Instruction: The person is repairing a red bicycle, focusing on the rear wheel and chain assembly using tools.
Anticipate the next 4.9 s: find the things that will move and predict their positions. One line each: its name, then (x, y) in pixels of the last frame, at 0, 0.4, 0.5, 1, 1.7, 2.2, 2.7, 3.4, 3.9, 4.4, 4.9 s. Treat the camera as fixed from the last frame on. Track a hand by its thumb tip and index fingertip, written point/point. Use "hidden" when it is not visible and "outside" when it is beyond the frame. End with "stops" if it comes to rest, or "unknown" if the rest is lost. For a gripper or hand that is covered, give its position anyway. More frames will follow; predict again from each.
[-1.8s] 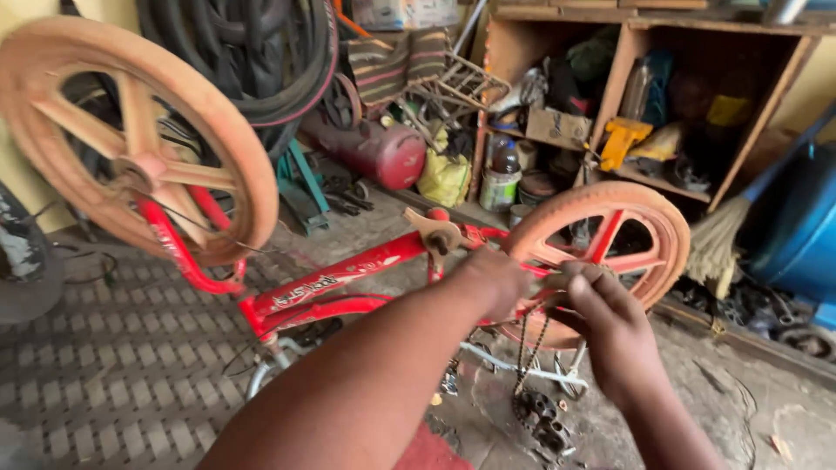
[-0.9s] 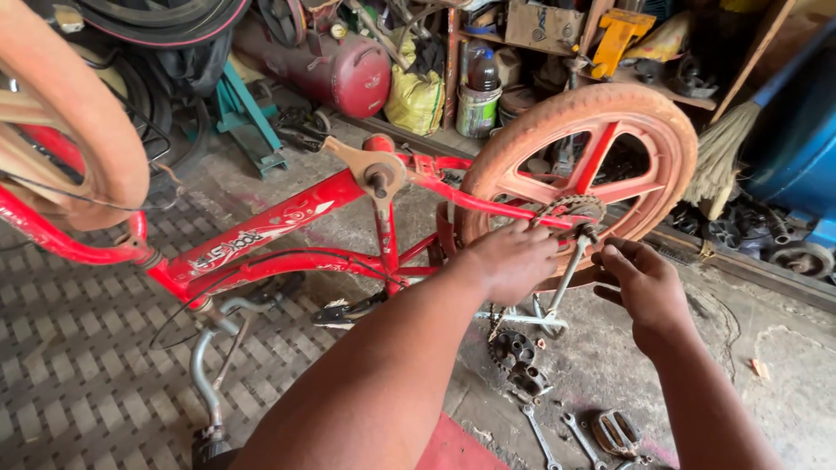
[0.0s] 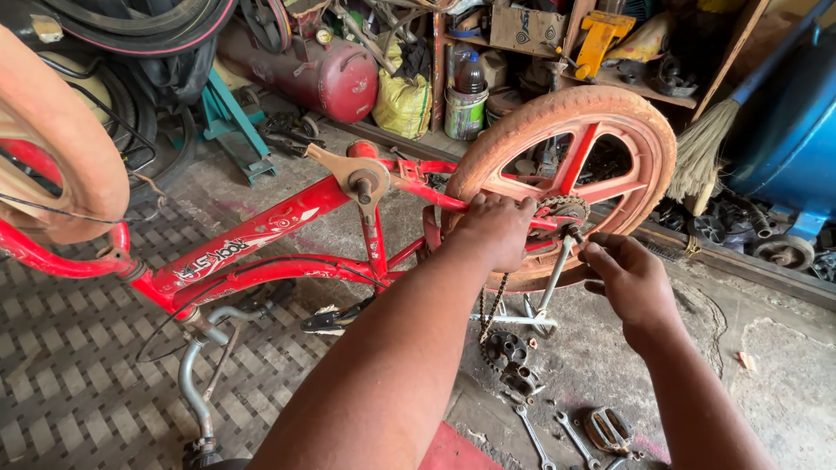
red bicycle: (368, 217) (371, 219) (374, 224) (728, 347) (728, 347) (728, 347) (728, 347) (728, 347) (369, 236) (393, 234) (404, 218)
long metal ring spanner: hidden hidden hidden hidden hidden hidden hidden hidden (546, 306) (544, 289) (553, 275)
left hand: (508, 250)/(523, 200) (516, 245)/(528, 207) (520, 241)/(525, 203) (653, 297)/(689, 260) outside outside outside (624, 331)/(643, 313) (501, 234)/(516, 202) (535, 256)/(551, 213) (546, 247)/(563, 198)
right hand: (591, 248)/(587, 242) (552, 295)/(550, 274) (575, 284)/(579, 265) (728, 328)/(733, 320) outside outside outside (828, 453)/(816, 450) (560, 277)/(546, 291) (569, 263)/(553, 268) (498, 295)/(491, 308)

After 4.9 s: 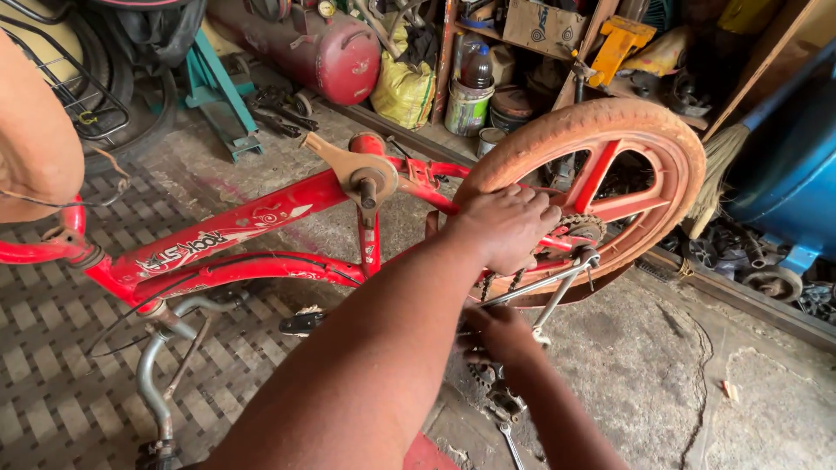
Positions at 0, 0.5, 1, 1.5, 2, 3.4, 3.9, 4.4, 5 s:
red bicycle: (367, 217) (358, 210) (369, 214) (361, 218) (359, 216) (359, 216) (341, 210) stops
long metal ring spanner: (533, 287) (556, 303) (686, 242) (529, 288) (651, 256) (581, 213) (522, 236) (607, 279) (583, 315)
left hand: (527, 258)/(551, 207) (532, 223)/(545, 210) (539, 228)/(549, 218) (531, 228)/(549, 209) (529, 240)/(539, 219) (503, 247)/(511, 223) (496, 173)/(470, 135) (481, 202)/(459, 168) (487, 199)/(462, 163)
right hand: (473, 303)/(464, 315) (514, 344)/(522, 348) (690, 241)/(718, 230) (490, 309)/(489, 294) (605, 260)/(599, 259) (575, 235)/(574, 233) (527, 270)/(536, 244) (592, 274)/(581, 275) (596, 271)/(594, 262)

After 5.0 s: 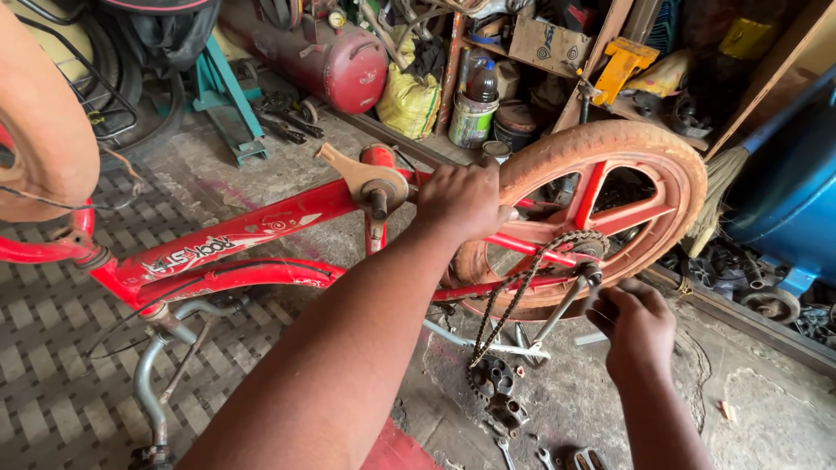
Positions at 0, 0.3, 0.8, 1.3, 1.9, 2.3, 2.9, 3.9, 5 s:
long metal ring spanner: (604, 334) (608, 303) (585, 338) (609, 329) (611, 338) (604, 376) (556, 319) (617, 247) (687, 297)
right hand: (617, 289)/(615, 280) (591, 297)/(604, 280) (610, 280)/(612, 290) (607, 276)/(608, 287) (589, 275)/(599, 297) (597, 300)/(594, 314) (581, 275)/(565, 285) (618, 246)/(614, 232) (647, 271)/(645, 269)

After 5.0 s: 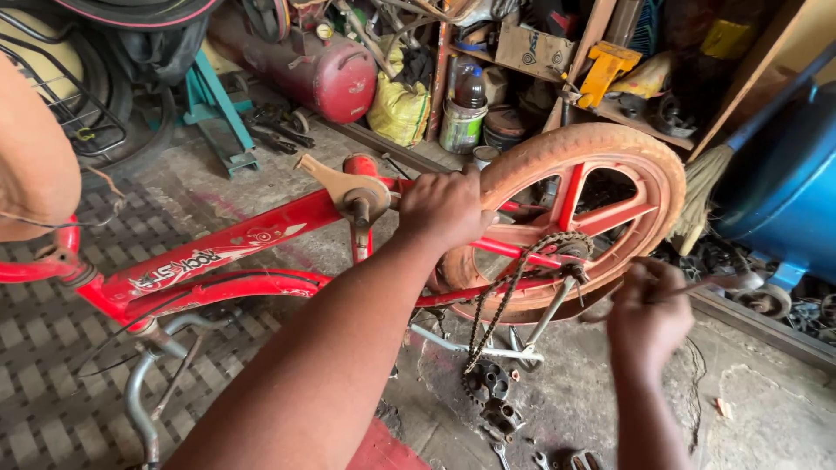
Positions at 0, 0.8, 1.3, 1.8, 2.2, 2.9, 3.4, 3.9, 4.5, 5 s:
long metal ring spanner: (673, 295) (602, 346) (600, 350) (598, 352) (601, 352) hidden hidden hidden (583, 360) (593, 359)
right hand: (633, 271)/(631, 269) (575, 278)/(587, 280) (584, 275)/(587, 284) (584, 272)/(582, 286) (587, 268)/(588, 280) (582, 275)/(588, 282) (582, 273)/(592, 280) (574, 274)/(592, 280) (603, 266)/(589, 284) (596, 268)/(581, 288)

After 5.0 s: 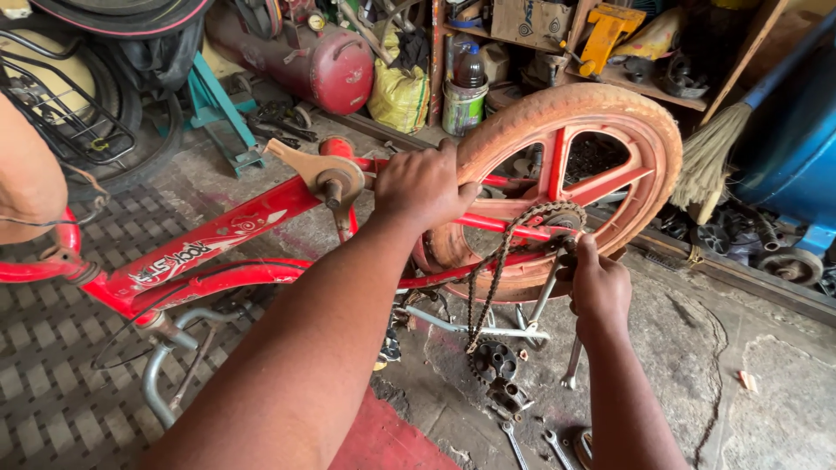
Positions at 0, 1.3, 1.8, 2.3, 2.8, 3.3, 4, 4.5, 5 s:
long metal ring spanner: (579, 333) (568, 320) (574, 322) (573, 321) (575, 324) (572, 322) (566, 321) (573, 315) (561, 322)
right hand: (579, 240)/(566, 262) (560, 246)/(560, 259) (560, 247)/(581, 254) (570, 240)/(564, 261) (563, 247)/(575, 255) (565, 245)/(564, 260) (554, 252)/(569, 254) (567, 264)/(570, 250) (567, 255)/(559, 264)

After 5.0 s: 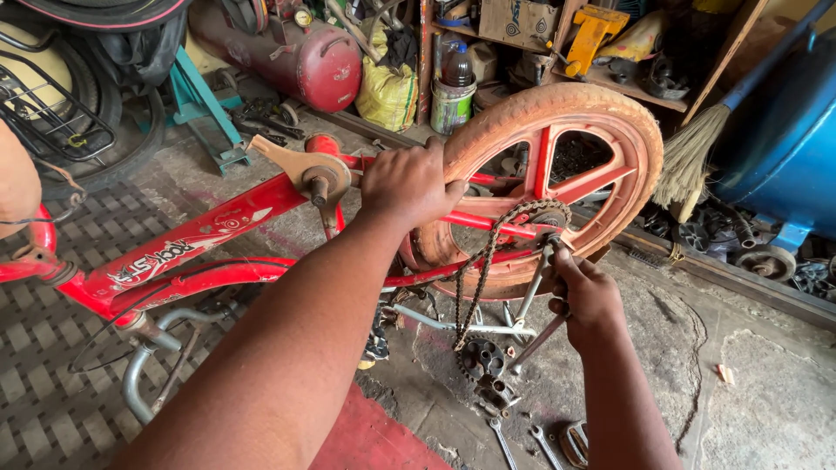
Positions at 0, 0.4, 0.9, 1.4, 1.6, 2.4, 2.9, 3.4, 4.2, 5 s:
right hand: (560, 255)/(552, 263) (575, 248)/(556, 263) (558, 245)/(547, 261) (553, 244)/(556, 256) (569, 239)/(544, 261) (568, 240)/(548, 256) (565, 244)/(550, 261) (556, 245)/(552, 258) (566, 241)/(553, 258) (553, 250)/(562, 254)

